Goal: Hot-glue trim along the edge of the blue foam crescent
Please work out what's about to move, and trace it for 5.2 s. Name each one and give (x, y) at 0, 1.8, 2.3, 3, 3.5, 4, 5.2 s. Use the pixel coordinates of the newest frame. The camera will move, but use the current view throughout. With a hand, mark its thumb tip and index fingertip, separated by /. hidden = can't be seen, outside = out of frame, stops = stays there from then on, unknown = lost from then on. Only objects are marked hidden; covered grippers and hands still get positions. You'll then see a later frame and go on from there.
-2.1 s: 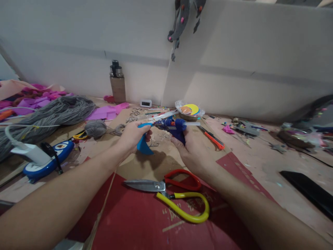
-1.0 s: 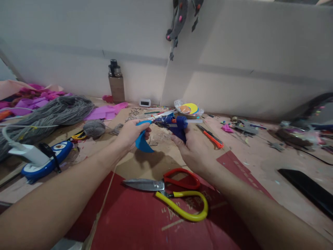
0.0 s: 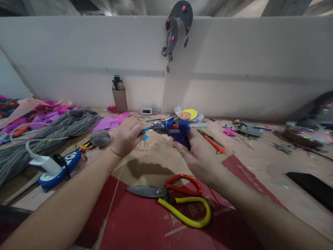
blue foam crescent: (144, 133) (138, 128) (151, 151) (166, 147) (166, 153) (163, 153) (153, 155)
blue hot glue gun: (176, 128) hidden (176, 140) (177, 138) stops
gray yarn strand: (144, 144) (146, 143) (154, 145) (169, 149) (171, 155) (171, 154) hidden
left hand: (144, 133)/(146, 131) (145, 127)/(144, 127) (163, 134)/(161, 133) (160, 146)/(168, 147) (163, 153)/(169, 153) (162, 153)/(167, 152) (166, 143)/(162, 146)

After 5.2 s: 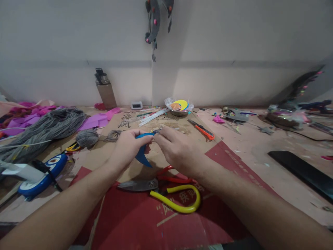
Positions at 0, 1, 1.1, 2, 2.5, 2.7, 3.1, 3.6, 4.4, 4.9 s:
left hand: (153, 137)/(150, 141) (156, 136)/(154, 136) (155, 135)/(153, 135) (160, 142)/(157, 143) (153, 133)/(149, 134) (154, 133)/(150, 135) (156, 139)/(154, 141) (158, 141)/(157, 143) (157, 138)/(157, 131) (154, 136)/(155, 134)
right hand: (160, 143)/(155, 143) (157, 138)/(154, 143) (157, 139)/(154, 144) (159, 134)/(160, 137) (154, 140)/(154, 147) (157, 143)/(152, 146) (162, 135)/(160, 138) (159, 133)/(164, 137) (158, 135)/(160, 142) (153, 137)/(158, 144)

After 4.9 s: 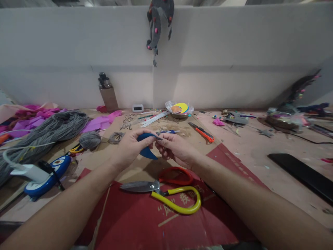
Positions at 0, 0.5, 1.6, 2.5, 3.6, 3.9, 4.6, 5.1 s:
blue foam crescent: (145, 149) (145, 150) (146, 152) (146, 148) (141, 144) (137, 144) (128, 142) (130, 144)
gray yarn strand: hidden hidden hidden hidden (153, 143) (151, 145) (139, 154) (141, 158)
left hand: (155, 138)/(156, 137) (156, 134)/(156, 136) (157, 137)/(155, 137) (158, 139)/(154, 139) (143, 146)/(149, 145) (140, 149)/(145, 150) (136, 144)/(139, 144) (137, 147)/(138, 147)
right hand: (155, 139)/(160, 146) (160, 135)/(159, 135) (156, 137)/(156, 134) (157, 139)/(158, 141) (156, 141)/(154, 138) (157, 140)/(155, 140) (164, 134)/(164, 143) (171, 140)/(173, 140)

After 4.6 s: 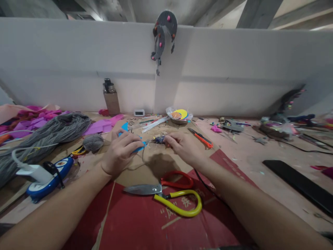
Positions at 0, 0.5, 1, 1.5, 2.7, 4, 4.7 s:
blue foam crescent: (133, 144) (135, 146) (132, 142) (123, 138) (123, 137) (131, 145) (135, 142)
blue hot glue gun: (163, 140) (167, 140) (174, 123) (169, 122) (166, 128) (168, 132) (168, 138)
gray yarn strand: (143, 157) (145, 160) (143, 158) (141, 152) (142, 153) (145, 159) (153, 149)
left hand: (140, 147)/(144, 147) (141, 150)/(142, 150) (138, 146)/(141, 146) (135, 144)/(138, 145) (134, 143)/(137, 143) (139, 148)/(141, 147) (142, 149)/(147, 150)
right hand: (167, 138)/(167, 147) (172, 145)/(174, 144) (174, 135)/(175, 130) (172, 140)/(169, 124) (170, 142)/(166, 124) (171, 141)/(171, 140) (155, 156)/(156, 155)

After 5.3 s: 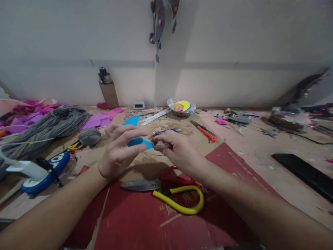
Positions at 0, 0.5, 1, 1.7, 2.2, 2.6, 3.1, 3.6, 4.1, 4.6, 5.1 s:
blue foam crescent: (132, 139) (141, 125) (136, 127) (143, 130) (143, 132) (141, 164) (144, 171) (138, 169) (137, 164) stops
left hand: (142, 148)/(148, 149) (146, 137)/(146, 133) (149, 139)/(144, 143) (154, 146)/(149, 150) (153, 148)/(151, 150) (153, 151)/(154, 150) (156, 151)/(154, 148) (158, 149)/(153, 151) (152, 146)/(150, 147) stops
right hand: (158, 145)/(152, 142) (157, 144)/(158, 147) (159, 142)/(156, 146) (158, 141)/(161, 145) (156, 140)/(162, 147) (156, 141)/(161, 149) (156, 144)/(160, 147) (156, 145)/(157, 148) (155, 146)/(152, 145) (155, 145)/(156, 148) (155, 144)/(157, 148)

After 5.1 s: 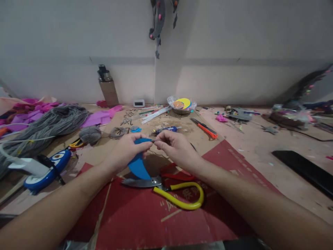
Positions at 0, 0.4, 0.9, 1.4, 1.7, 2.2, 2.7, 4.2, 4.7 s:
blue foam crescent: (136, 162) (132, 149) (130, 147) (129, 147) stops
blue hot glue gun: (168, 130) (168, 130) (168, 133) (174, 118) (167, 113) (159, 125) stops
gray yarn strand: (154, 146) (145, 140) (142, 140) (138, 141) (137, 140) (136, 142) stops
left hand: (153, 145)/(149, 145) (143, 132)/(141, 132) (138, 130)/(135, 130) (138, 129)/(133, 129) (135, 129)/(132, 130) (135, 130)/(131, 133) (134, 133)/(132, 134) stops
right hand: (155, 141)/(157, 145) (153, 147)/(149, 150) (174, 136)/(178, 135) (176, 130)/(174, 127) (166, 130)/(167, 124) (163, 136)/(159, 124) stops

